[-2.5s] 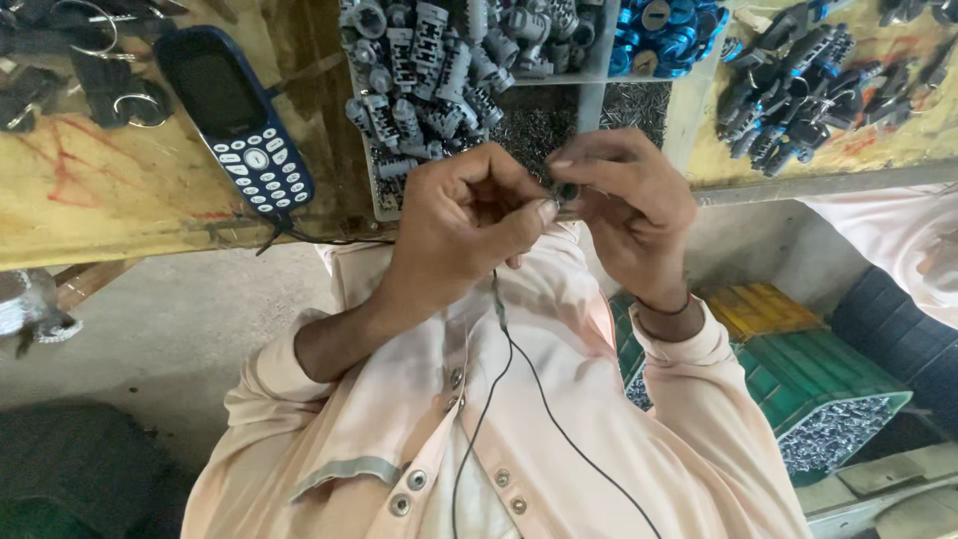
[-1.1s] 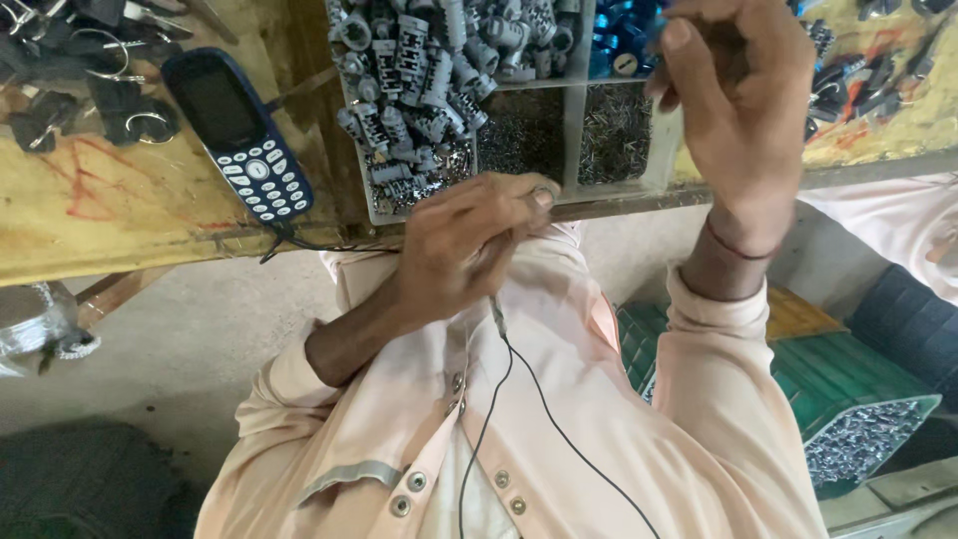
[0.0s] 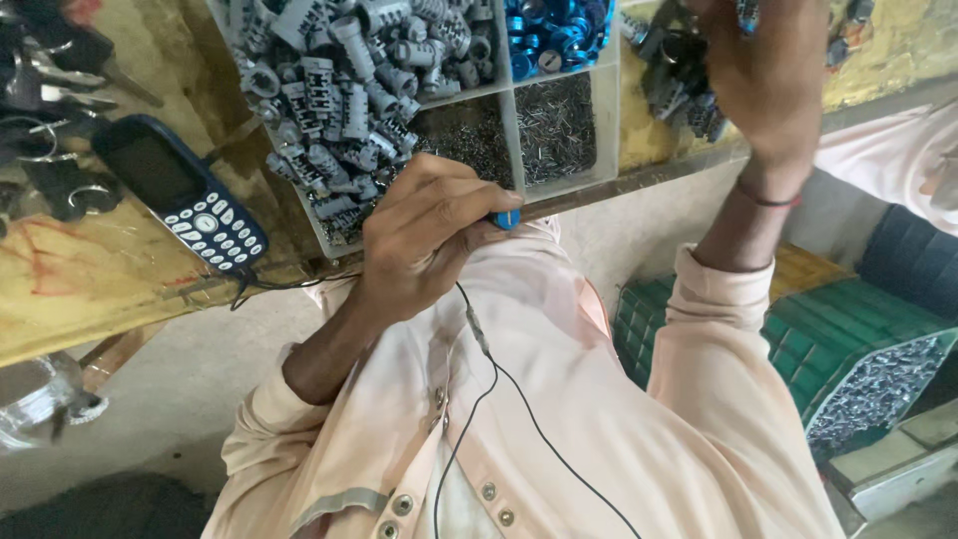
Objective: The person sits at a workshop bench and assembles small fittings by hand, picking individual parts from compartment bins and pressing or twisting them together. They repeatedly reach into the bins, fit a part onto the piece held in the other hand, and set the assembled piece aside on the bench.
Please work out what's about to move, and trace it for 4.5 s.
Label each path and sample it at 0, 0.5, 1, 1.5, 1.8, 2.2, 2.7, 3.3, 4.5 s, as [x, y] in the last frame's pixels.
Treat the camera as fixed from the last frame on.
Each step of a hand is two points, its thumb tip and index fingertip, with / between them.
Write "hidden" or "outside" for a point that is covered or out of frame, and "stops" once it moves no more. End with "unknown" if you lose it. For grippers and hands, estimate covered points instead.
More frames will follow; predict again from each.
bunch of keys with lock cylinders: [692, 75] [714, 121] [675, 146] [667, 163] [655, 166] [695, 179] [697, 68] stops
grey lock cylinder: [491, 219] [566, 221] [563, 225] [555, 247] [567, 252] hidden hidden hidden hidden
blue lock cap: [507, 219] [580, 219] [578, 222] [571, 246] [588, 251] hidden hidden hidden hidden
left hand: [506, 225]/[509, 189] [561, 227]/[582, 192] [556, 228]/[581, 191] [566, 265]/[573, 235] [586, 266]/[583, 225] [562, 235]/[538, 143] [412, 205]/[398, 192] [388, 227]/[379, 221] [483, 216]/[478, 190]
right hand: [722, 7]/outside [681, 200]/[697, 173] [628, 222]/[650, 185] [612, 242]/[599, 178] [609, 234]/[593, 185] [791, 169]/[847, 105] [900, 36]/[872, 9] [482, 179]/[486, 161] [513, 194]/[509, 194]

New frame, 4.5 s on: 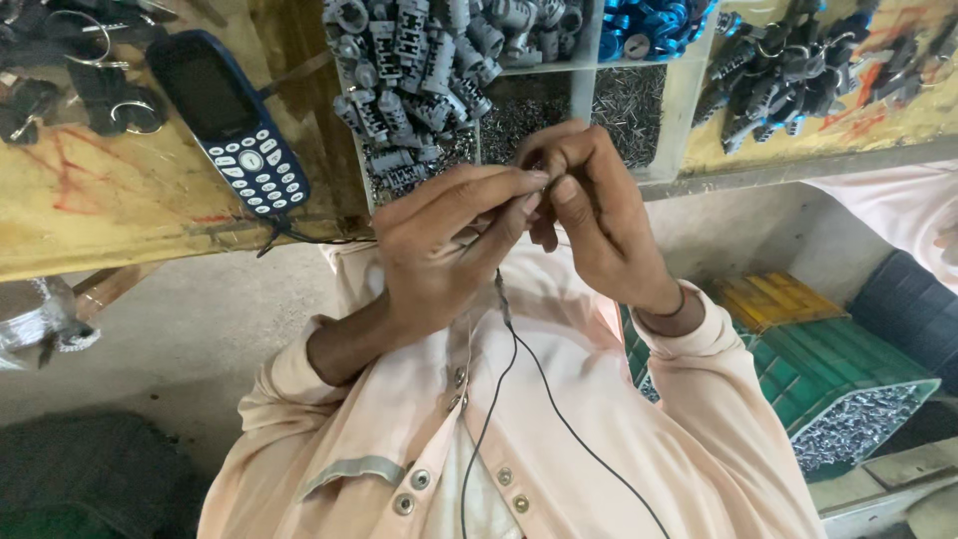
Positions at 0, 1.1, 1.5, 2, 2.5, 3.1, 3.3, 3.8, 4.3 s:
small metal lock shutter: [545, 178] [542, 189] [545, 199] [535, 216] [522, 197] [533, 201] [536, 204] [551, 195] [551, 209]
left hand: [528, 199]/[531, 171] [524, 190]/[531, 169] [522, 207]/[521, 146] [527, 221]/[529, 208] [515, 200]/[512, 190] [523, 205]/[520, 196] [524, 209]/[521, 200] [542, 194]/[541, 182] [536, 207]/[542, 199]
right hand: [561, 180]/[554, 181] [564, 176]/[561, 172] [557, 191]/[559, 183] [541, 193]/[555, 164] [629, 137]/[635, 136] [600, 131]/[611, 124] [618, 123]/[631, 118] [585, 189]/[593, 175] [559, 212]/[571, 202]

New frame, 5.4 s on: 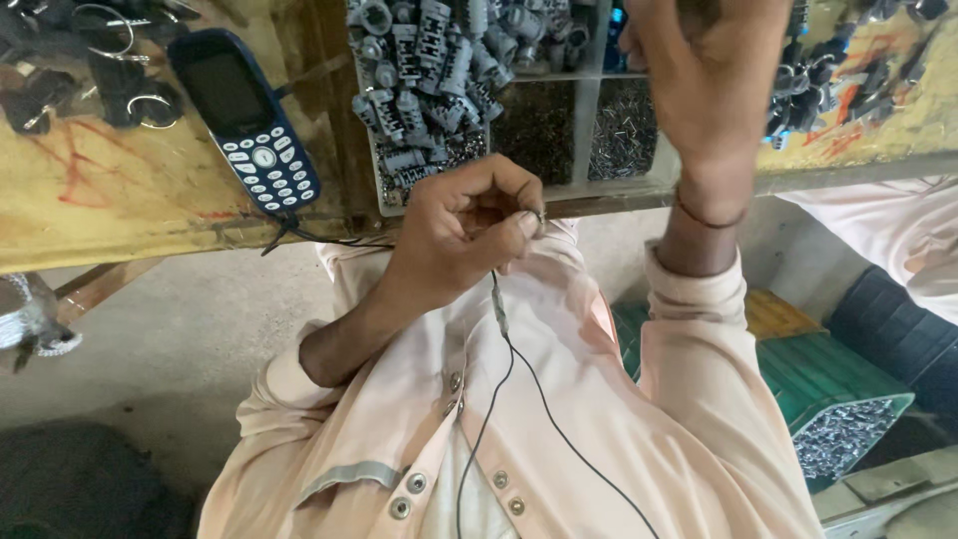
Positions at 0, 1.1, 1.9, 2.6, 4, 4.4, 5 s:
grey lock cylinder: hidden [574, 220] [542, 212] [546, 225] [551, 194] [548, 187] [537, 204]
blue lock cap: hidden hidden hidden hidden [608, 168] [593, 167] [544, 201]
small metal lock shutter: [537, 216] [553, 231] [535, 210] hidden hidden hidden hidden
left hand: [530, 218]/[534, 211] [539, 231]/[536, 224] [534, 215]/[514, 214] [540, 232]/[544, 216] [538, 218]/[548, 199] [535, 214]/[537, 199] [525, 220]/[532, 210]

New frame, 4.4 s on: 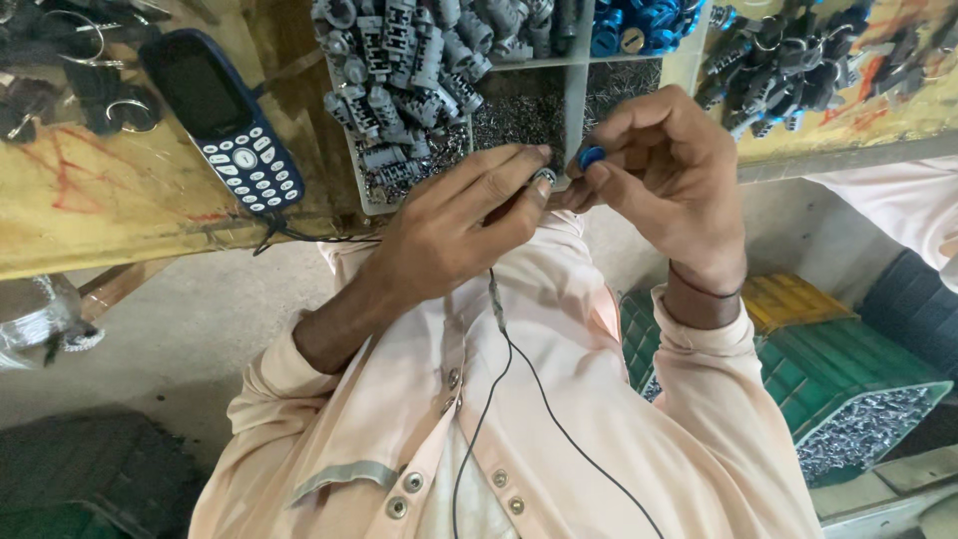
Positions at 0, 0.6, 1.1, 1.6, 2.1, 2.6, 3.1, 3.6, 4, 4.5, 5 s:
bunch of keys with lock cylinders: [781, 67] [781, 67] [781, 67] [781, 67] [781, 67] [785, 84] [922, 125] [764, 156] [707, 149] [822, 25] [801, 41]
grey lock cylinder: [543, 178] [532, 197] [515, 215] [519, 196] [522, 196] [528, 197] [581, 217] [605, 236] [625, 232] hidden hidden
blue lock cap: [591, 156] [540, 193] [529, 218] [533, 200] [538, 199] [542, 200] [601, 221] [620, 236] [650, 233] hidden hidden
left hand: [531, 206]/[532, 191] [520, 213]/[525, 203] [533, 221]/[533, 190] [526, 206]/[540, 178] [533, 208]/[545, 180] [537, 211]/[548, 181] [593, 232]/[611, 194] [602, 250]/[627, 210] [636, 266]/[655, 188] [485, 203]/[494, 175] [431, 188]/[423, 174]
right hand: [602, 169]/[602, 131] [555, 199]/[564, 172] [747, 161]/[751, 137] [832, 102]/[851, 79] [811, 103]/[844, 85] [820, 89]/[819, 84] [898, 231]/[847, 207] [672, 241]/[689, 201] [689, 237]/[699, 177] [900, 143]/[946, 84] [512, 163]/[513, 140]

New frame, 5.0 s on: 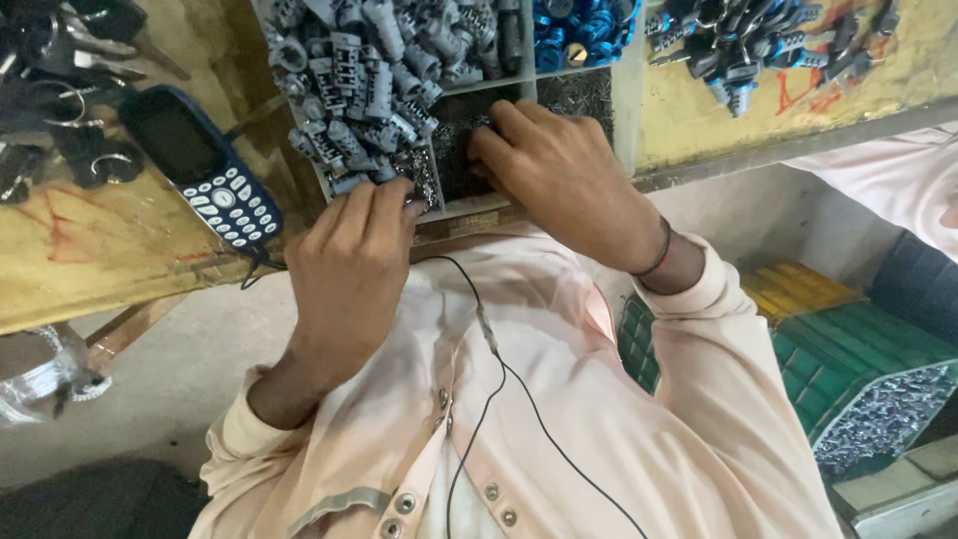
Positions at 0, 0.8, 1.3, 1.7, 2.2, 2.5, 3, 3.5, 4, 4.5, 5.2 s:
small metal lock shutter: hidden hidden [424, 204] [424, 210] [512, 194] [511, 193] [499, 205] [491, 205] [495, 212] [498, 212] [513, 208]
left hand: [411, 211]/[401, 198] [411, 224]/[420, 199] [416, 216]/[414, 193] [409, 214]/[415, 201] [501, 207]/[494, 181] [483, 216]/[492, 186] [485, 216]/[478, 182] [483, 211]/[482, 200] [487, 218]/[482, 206] [491, 218]/[486, 205] [506, 216]/[502, 201]
right hand: [486, 180]/[484, 158] [490, 158]/[492, 144] [523, 161]/[529, 144] [536, 147]/[534, 145] [529, 181]/[528, 167] [518, 187]/[525, 166] [515, 211]/[521, 191] [576, 156]/[580, 139] [577, 146]/[584, 130] [599, 136]/[602, 127] [585, 136]/[591, 124]

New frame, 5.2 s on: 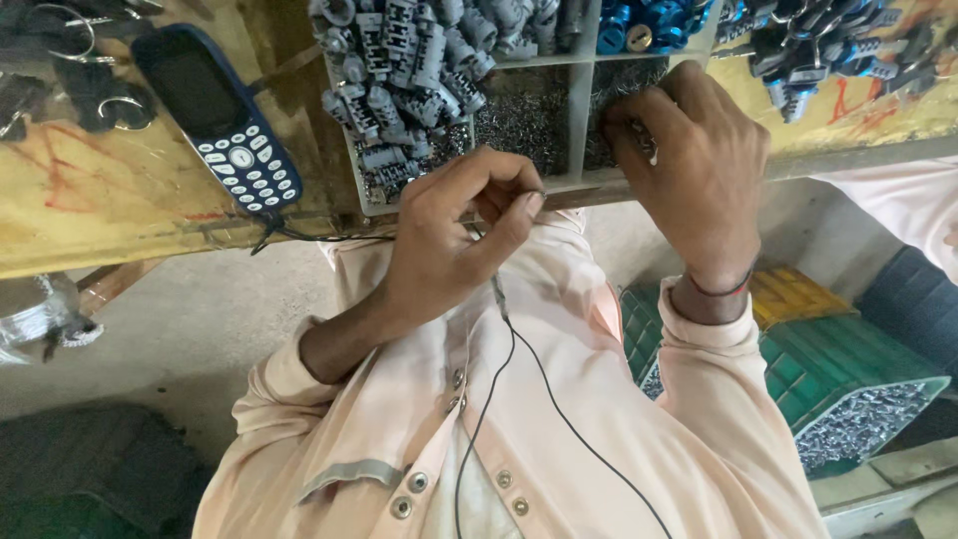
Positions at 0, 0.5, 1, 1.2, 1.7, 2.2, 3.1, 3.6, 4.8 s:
grey lock cylinder: hidden hidden hidden hidden hidden hidden [565, 182] [556, 216] [555, 247]
small metal lock shutter: [542, 195] [545, 198] [547, 203] [547, 202] [542, 233] [546, 225] hidden hidden hidden
left hand: [534, 202]/[531, 186] [535, 203]/[531, 187] [532, 210]/[537, 194] [534, 210]/[537, 194] [528, 238]/[533, 223] [533, 231]/[537, 223] [535, 208]/[526, 182] [548, 232]/[544, 207] [542, 274]/[538, 260]
right hand: [623, 124]/[633, 113] [641, 169]/[654, 160] [562, 215]/[571, 197] [552, 204]/[572, 192] [549, 233]/[563, 215] unknown

